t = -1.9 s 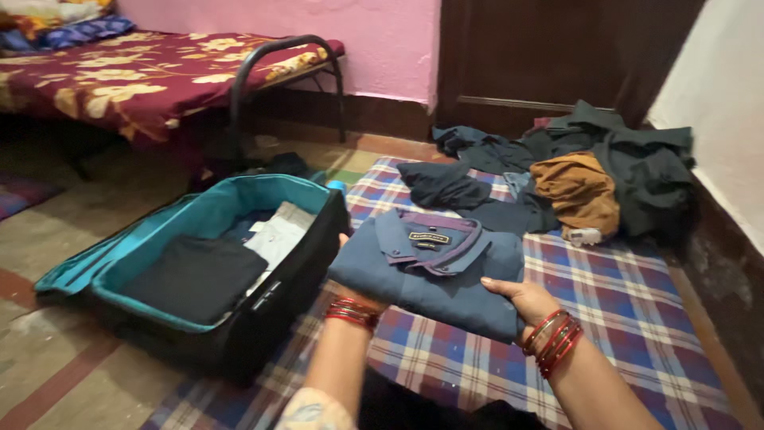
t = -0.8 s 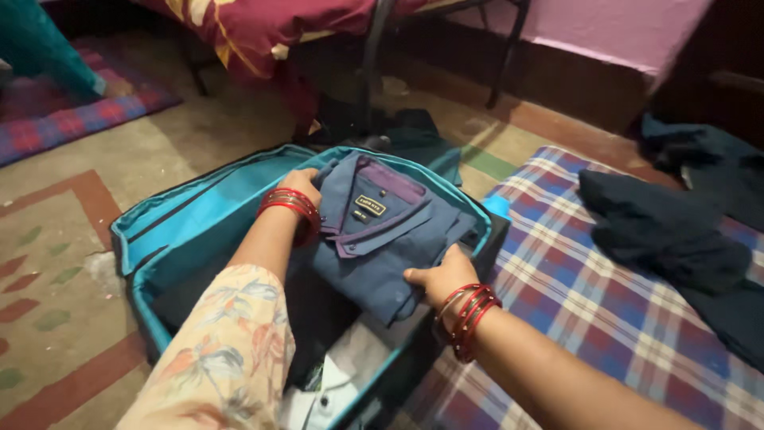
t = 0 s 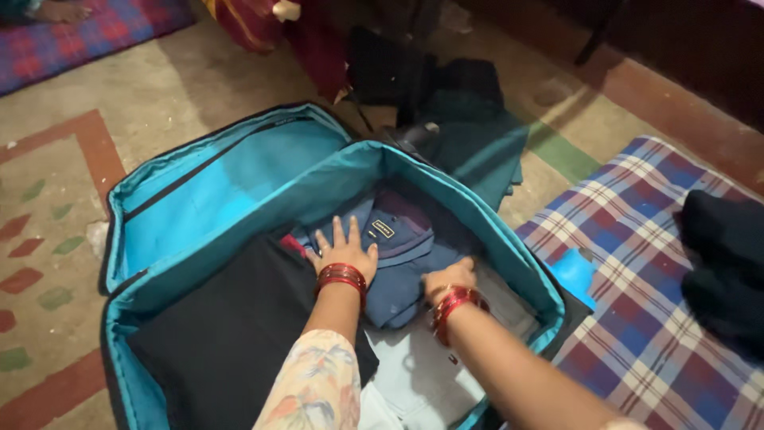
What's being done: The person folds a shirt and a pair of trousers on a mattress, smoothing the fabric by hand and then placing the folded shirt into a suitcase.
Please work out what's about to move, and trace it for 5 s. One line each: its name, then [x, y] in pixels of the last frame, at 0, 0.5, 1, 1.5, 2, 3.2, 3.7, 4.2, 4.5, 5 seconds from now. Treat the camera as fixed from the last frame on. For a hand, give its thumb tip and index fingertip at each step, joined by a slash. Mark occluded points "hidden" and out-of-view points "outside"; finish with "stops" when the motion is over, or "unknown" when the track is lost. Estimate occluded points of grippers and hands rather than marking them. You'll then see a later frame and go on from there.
dark navy trousers: [728, 272] [728, 272] [728, 272] [728, 272] [728, 272] [728, 272] [711, 300] outside outside outside
left hand: [379, 248]/[353, 216] [391, 251]/[374, 214] [398, 265]/[379, 225] [635, 399]/[639, 394] unknown
right hand: [421, 275]/[468, 260] [417, 304]/[390, 253] [436, 298]/[411, 269] outside unknown

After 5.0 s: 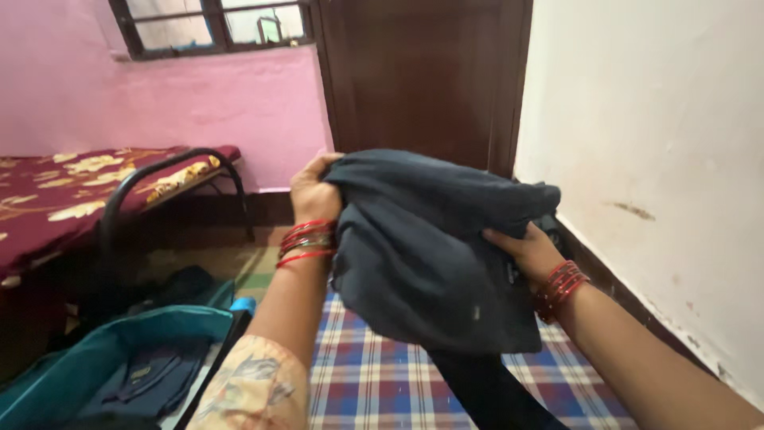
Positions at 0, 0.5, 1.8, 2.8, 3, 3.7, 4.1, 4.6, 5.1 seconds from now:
dark navy trousers: [432, 257] [468, 362] [403, 365] [366, 274] [377, 280] [412, 353] [439, 380] [370, 318] [385, 302]
left hand: [334, 186]/[348, 165] [455, 319]/[453, 261] [421, 302]/[423, 272] [232, 167]/[221, 155] [234, 188]/[223, 178] [375, 278]/[363, 247] [429, 280]/[421, 288] [336, 166]/[326, 171] [293, 214]/[280, 220]
right hand: [487, 234]/[495, 221] [467, 302]/[459, 288] [416, 310]/[431, 283] [494, 304]/[493, 284] [504, 276]/[502, 266] [451, 302]/[441, 306] [434, 324]/[428, 300] [466, 344]/[471, 333] [531, 313]/[537, 304]

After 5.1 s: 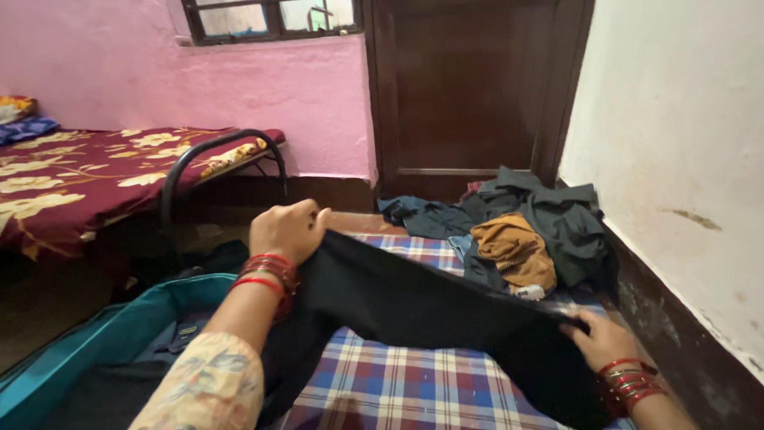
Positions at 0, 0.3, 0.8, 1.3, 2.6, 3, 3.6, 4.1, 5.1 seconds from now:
dark navy trousers: [412, 305] [408, 340] [430, 422] [419, 382] [449, 366] [427, 376] outside outside outside
left hand: [327, 212]/[315, 218] [293, 261]/[286, 261] [481, 374]/[479, 351] [424, 340]/[411, 328] [353, 405]/[331, 374] [312, 319]/[297, 330] [383, 356]/[372, 346] [431, 408]/[420, 379] [433, 409]/[414, 387]
right hand: [567, 328]/[573, 319] [545, 334]/[545, 329] [491, 355]/[489, 348] [525, 400]/[530, 396] [639, 234]/[635, 227] [633, 303]/[636, 302] [591, 374]/[606, 375] [426, 407]/[431, 377] [438, 425]/[444, 392]

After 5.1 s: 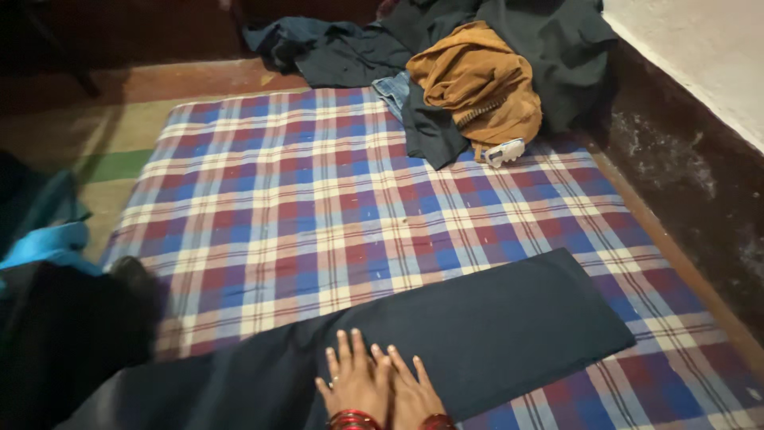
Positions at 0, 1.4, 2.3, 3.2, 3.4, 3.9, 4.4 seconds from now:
left hand: [384, 358]/[349, 331] [375, 346]/[341, 317] [372, 334]/[335, 309] [374, 328]/[334, 311] [375, 326]/[333, 309] [379, 329]/[338, 307] [388, 343]/[358, 301]
right hand: [394, 379]/[395, 331] [505, 282]/[534, 249] [422, 367]/[414, 327] [372, 346]/[365, 307] [436, 294]/[456, 257] [433, 341]/[452, 302] [504, 285]/[531, 250]

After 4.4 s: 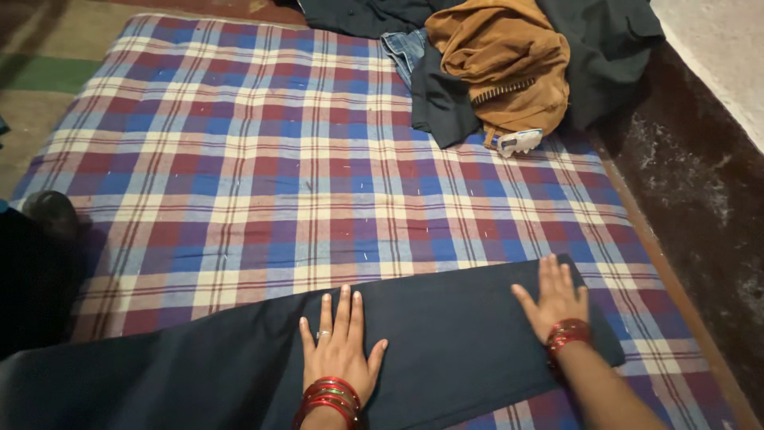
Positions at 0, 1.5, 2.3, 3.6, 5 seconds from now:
left hand: [383, 341]/[355, 289] [386, 333]/[352, 282] [491, 297]/[473, 248] [356, 355]/[321, 309] [303, 381]/[273, 329]
right hand: [511, 289]/[543, 255] [495, 282]/[529, 250] [510, 305]/[544, 279] [369, 369]/[383, 313] [304, 359]/[299, 309]

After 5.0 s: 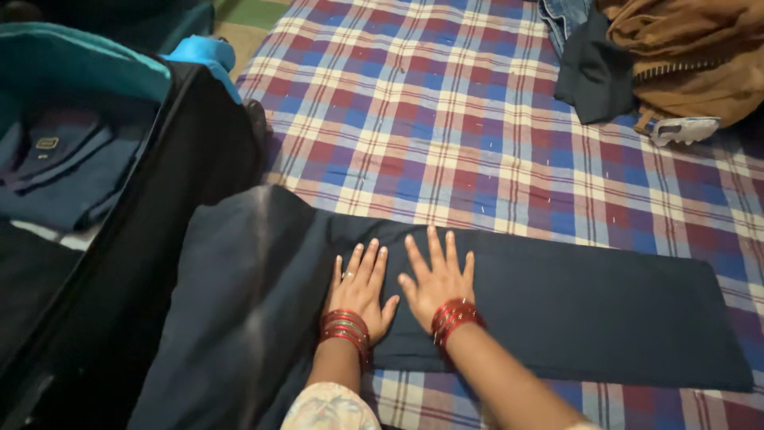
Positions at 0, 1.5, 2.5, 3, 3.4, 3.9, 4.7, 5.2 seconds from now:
dark navy trousers: [400, 301] [400, 301] [400, 301] [400, 301] [400, 301] [400, 301] [400, 301] [416, 301]
left hand: [395, 299]/[381, 248] [389, 290]/[376, 243] [388, 289]/[377, 241] [388, 290]/[378, 244] [412, 289]/[388, 234] [447, 283]/[419, 228] [440, 271]/[417, 220] [400, 271]/[366, 253]
right hand: [401, 280]/[406, 238] [401, 300]/[405, 255] [426, 283]/[430, 239] [442, 291]/[448, 246] [465, 292]/[478, 251] [483, 278]/[503, 239] [571, 292]/[610, 263] [482, 339]/[509, 293]

